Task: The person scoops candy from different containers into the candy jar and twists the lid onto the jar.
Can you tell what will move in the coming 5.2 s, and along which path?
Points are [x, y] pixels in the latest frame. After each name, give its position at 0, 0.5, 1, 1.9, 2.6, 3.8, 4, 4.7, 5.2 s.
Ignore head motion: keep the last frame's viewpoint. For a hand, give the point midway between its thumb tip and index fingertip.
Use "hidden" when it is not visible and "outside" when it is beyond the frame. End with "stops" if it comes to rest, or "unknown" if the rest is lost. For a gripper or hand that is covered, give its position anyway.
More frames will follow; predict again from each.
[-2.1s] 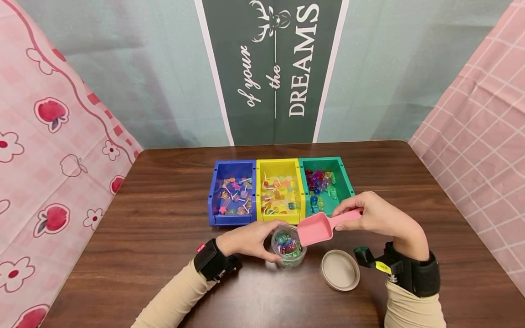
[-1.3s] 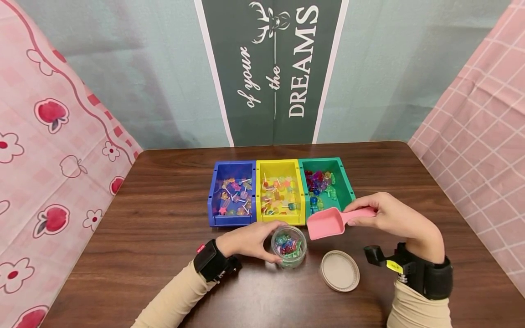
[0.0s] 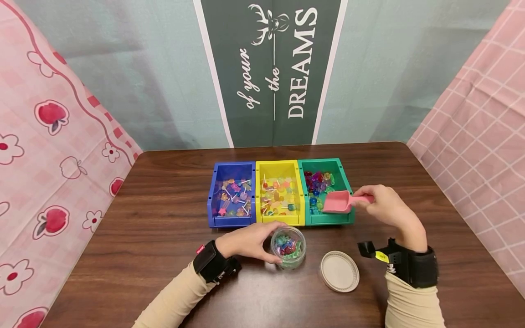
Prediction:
pink plastic scoop: [341, 201] [340, 203] [337, 203] [337, 203] [330, 202] [326, 201] [325, 201] [327, 199] [329, 198]
right hand: [359, 203] [354, 203] [350, 203] [353, 205] [348, 209] [337, 216] [337, 216] [341, 212] [346, 211]

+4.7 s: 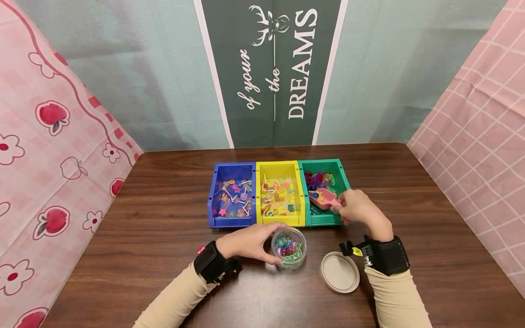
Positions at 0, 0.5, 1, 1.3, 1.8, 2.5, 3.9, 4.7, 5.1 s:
pink plastic scoop: [327, 200] [330, 198] [332, 196] [333, 196] [333, 197] [338, 202] [340, 204] [338, 211] [333, 219]
right hand: [341, 212] [346, 211] [352, 210] [354, 209] [353, 210] [359, 208] [366, 213] [363, 218] [356, 225]

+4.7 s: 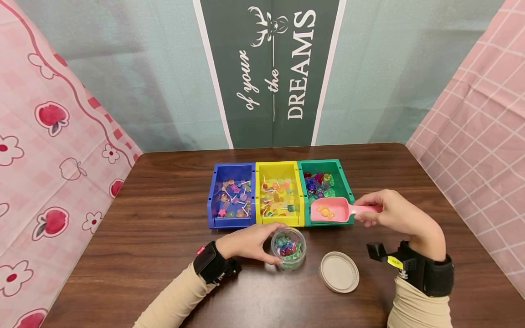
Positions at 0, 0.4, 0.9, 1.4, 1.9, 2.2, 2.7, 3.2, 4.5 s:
pink plastic scoop: [337, 210] [332, 218] [320, 233] [318, 232] [318, 232] [328, 226] [343, 218] [345, 205] [330, 205]
right hand: [362, 218] [356, 225] [342, 240] [337, 237] [339, 236] [350, 231] [365, 223] [366, 211] [349, 210]

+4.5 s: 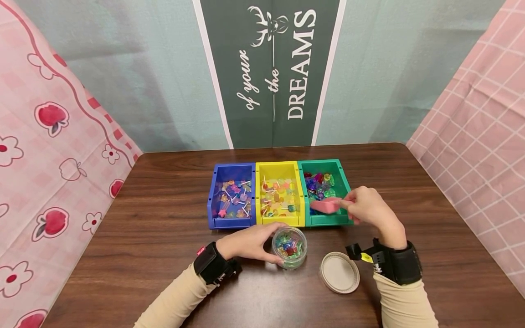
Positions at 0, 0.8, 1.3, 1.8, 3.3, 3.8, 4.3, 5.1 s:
pink plastic scoop: [331, 205] [327, 203] [324, 201] [326, 202] [331, 197] [333, 196] stops
right hand: [349, 211] [343, 209] [339, 212] [340, 218] [349, 210] [352, 209] [356, 209] [359, 212]

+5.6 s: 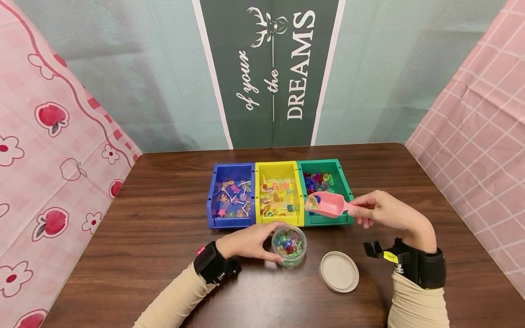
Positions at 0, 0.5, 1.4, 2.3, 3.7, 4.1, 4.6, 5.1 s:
pink plastic scoop: [331, 205] [326, 217] [322, 232] [320, 228] [323, 229] [327, 229] [340, 218] [346, 206]
right hand: [356, 219] [350, 227] [348, 242] [341, 231] [344, 234] [348, 231] [360, 223] [368, 212]

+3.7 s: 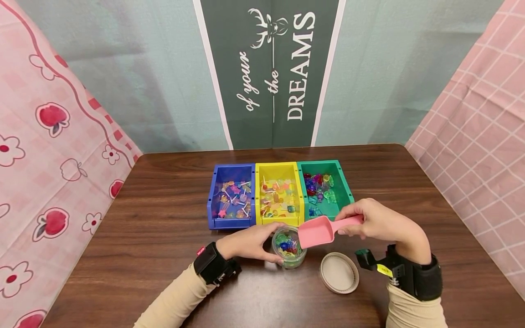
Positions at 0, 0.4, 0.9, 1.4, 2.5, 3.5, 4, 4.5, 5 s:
pink plastic scoop: [322, 231] [327, 230] [340, 219] [346, 207] [329, 205] [324, 204] [321, 204] [318, 194] [322, 203]
right hand: [344, 235] [348, 232] [360, 224] [368, 213] [351, 204] [338, 197] [333, 198] [332, 189] [339, 200]

